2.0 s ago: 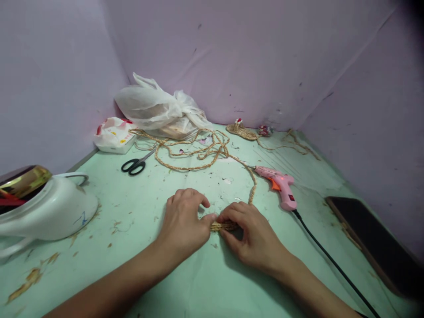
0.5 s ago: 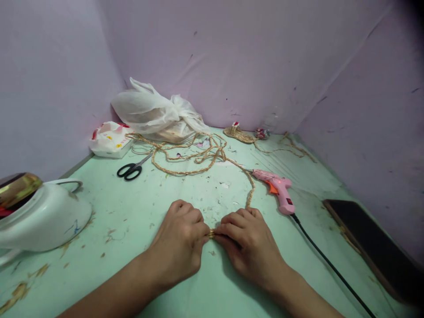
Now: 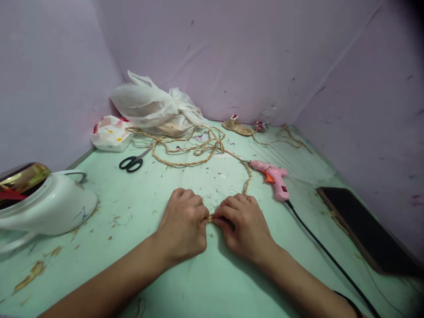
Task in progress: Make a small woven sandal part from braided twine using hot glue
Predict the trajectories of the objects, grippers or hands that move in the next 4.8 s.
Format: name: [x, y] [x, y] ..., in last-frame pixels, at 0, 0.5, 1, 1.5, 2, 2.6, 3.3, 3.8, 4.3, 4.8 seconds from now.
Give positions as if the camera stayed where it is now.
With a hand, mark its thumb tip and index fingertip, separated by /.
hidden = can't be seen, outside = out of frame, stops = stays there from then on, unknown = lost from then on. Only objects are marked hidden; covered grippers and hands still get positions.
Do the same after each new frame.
left hand: [202, 220]/[206, 227] [201, 218]/[209, 212] [205, 217]/[206, 221] [208, 219]/[206, 223] [209, 222]/[210, 214] [197, 222]/[197, 221] [196, 225]/[195, 232] [196, 220]/[198, 224] [199, 220]/[200, 227] [205, 222]/[207, 214]
right hand: [217, 217]/[214, 221] [214, 217]/[212, 216] [217, 217]/[213, 218] [217, 218]/[213, 220] [224, 224]/[218, 204] [230, 220]/[225, 217] [211, 221]/[208, 225] [217, 222]/[213, 220] [226, 220]/[223, 218] [230, 220]/[223, 218]

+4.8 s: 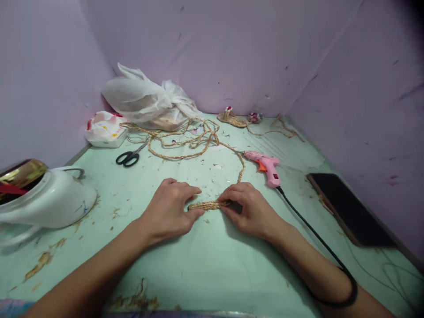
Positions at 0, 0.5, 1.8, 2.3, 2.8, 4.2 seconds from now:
braided twine with folded woven end: [208, 206] [215, 205] [225, 203] [225, 200] [221, 197] [214, 211]
left hand: [201, 209]/[202, 202] [205, 208]/[207, 211] [229, 208]/[222, 207] [223, 206]/[225, 215] [216, 205]/[218, 204] [204, 212]/[205, 217]
right hand: [224, 207]/[218, 205] [226, 206]/[220, 208] [226, 195]/[224, 195] [229, 190]/[230, 191] [231, 186]/[227, 184] [226, 211]/[222, 209]

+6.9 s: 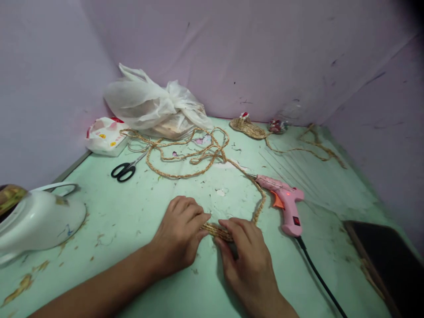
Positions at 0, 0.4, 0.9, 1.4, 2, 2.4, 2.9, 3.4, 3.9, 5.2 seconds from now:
braided twine with folded woven end: [212, 231] [209, 231] [211, 233] [213, 227] [213, 253] [218, 258] [219, 262] [203, 253] [201, 244] [203, 231]
left hand: [203, 227]/[210, 220] [195, 232]/[207, 233] [193, 232]/[207, 235] [192, 228]/[197, 233] [211, 282]/[213, 243] [218, 276]/[207, 287] [214, 271]/[208, 287] [188, 257]/[191, 245] [178, 252]/[191, 254] [196, 223]/[196, 234]
right hand: [225, 235]/[220, 225] [222, 235]/[213, 225] [223, 235]/[218, 225] [246, 229]/[250, 233] [231, 239]/[225, 236] [222, 251]/[220, 242] [227, 242]/[231, 244] [226, 246]/[221, 243] [216, 245]/[207, 245] [213, 230]/[208, 232]

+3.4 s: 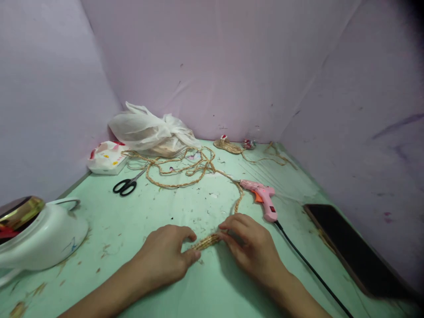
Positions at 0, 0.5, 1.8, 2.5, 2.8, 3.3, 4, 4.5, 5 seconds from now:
braided twine with folded woven end: [207, 242] [204, 236] [205, 227] [204, 226] [204, 228] [204, 226] [202, 228] [194, 230] [195, 230]
left hand: [195, 248]/[195, 242] [185, 246]/[196, 247] [198, 219]/[198, 231] [196, 223]/[205, 221] [197, 222]/[202, 232] [196, 223]/[202, 233] [196, 230]/[202, 237] [187, 233]/[190, 227] [189, 230]/[190, 238]
right hand: [224, 230]/[220, 230] [216, 233]/[209, 236] [212, 225]/[209, 229] [212, 225]/[206, 220] [211, 224]/[208, 229] [212, 225]/[206, 224] [212, 228]/[204, 233] [211, 231]/[199, 231] [207, 228]/[200, 235]

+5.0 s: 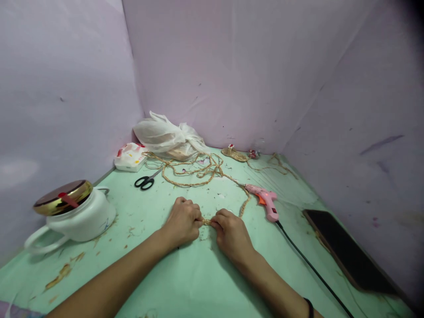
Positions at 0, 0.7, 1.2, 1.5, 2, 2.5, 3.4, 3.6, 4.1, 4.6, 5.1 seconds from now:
braided twine with folded woven end: [206, 223] [210, 222] [211, 222] [216, 223] [215, 224] [213, 210] [213, 223] [210, 223] [213, 227] stops
left hand: [201, 222]/[201, 229] [208, 222]/[209, 226] [209, 221]/[208, 229] [207, 220]/[207, 225] [206, 220]/[209, 226] [214, 213]/[209, 202] [213, 225]/[217, 228] [209, 226]/[213, 229] [207, 227]/[210, 232] [209, 225]/[213, 234] [208, 228]/[209, 237]
right hand: [216, 221]/[210, 227] [216, 222]/[211, 226] [218, 223]/[211, 226] [232, 213]/[225, 206] [224, 228]/[220, 224] [227, 216]/[223, 214] [219, 227]/[213, 221] [221, 227]/[214, 225] [219, 230]/[215, 224] [220, 228]/[214, 227] [219, 228]/[213, 232]

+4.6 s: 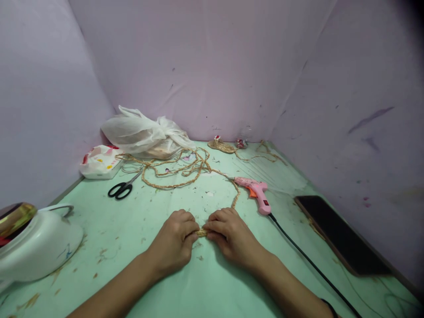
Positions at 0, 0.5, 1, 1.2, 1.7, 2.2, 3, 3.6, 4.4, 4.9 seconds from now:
left hand: [196, 232]/[201, 240] [195, 235]/[198, 245] [194, 237]/[198, 243] [196, 234]/[197, 245] [196, 233]/[198, 235] [194, 235]/[198, 237] [198, 236]/[201, 244] [194, 237]/[196, 245] [189, 241]/[190, 240] [188, 241]/[191, 241]
right hand: [209, 233]/[202, 232] [208, 233]/[201, 239] [213, 236]/[205, 240] [214, 236]/[204, 236] [213, 237]/[204, 233] [213, 237]/[206, 236] [213, 238]/[213, 236] [219, 236]/[208, 239] [229, 226]/[224, 225] [218, 239]/[212, 229]

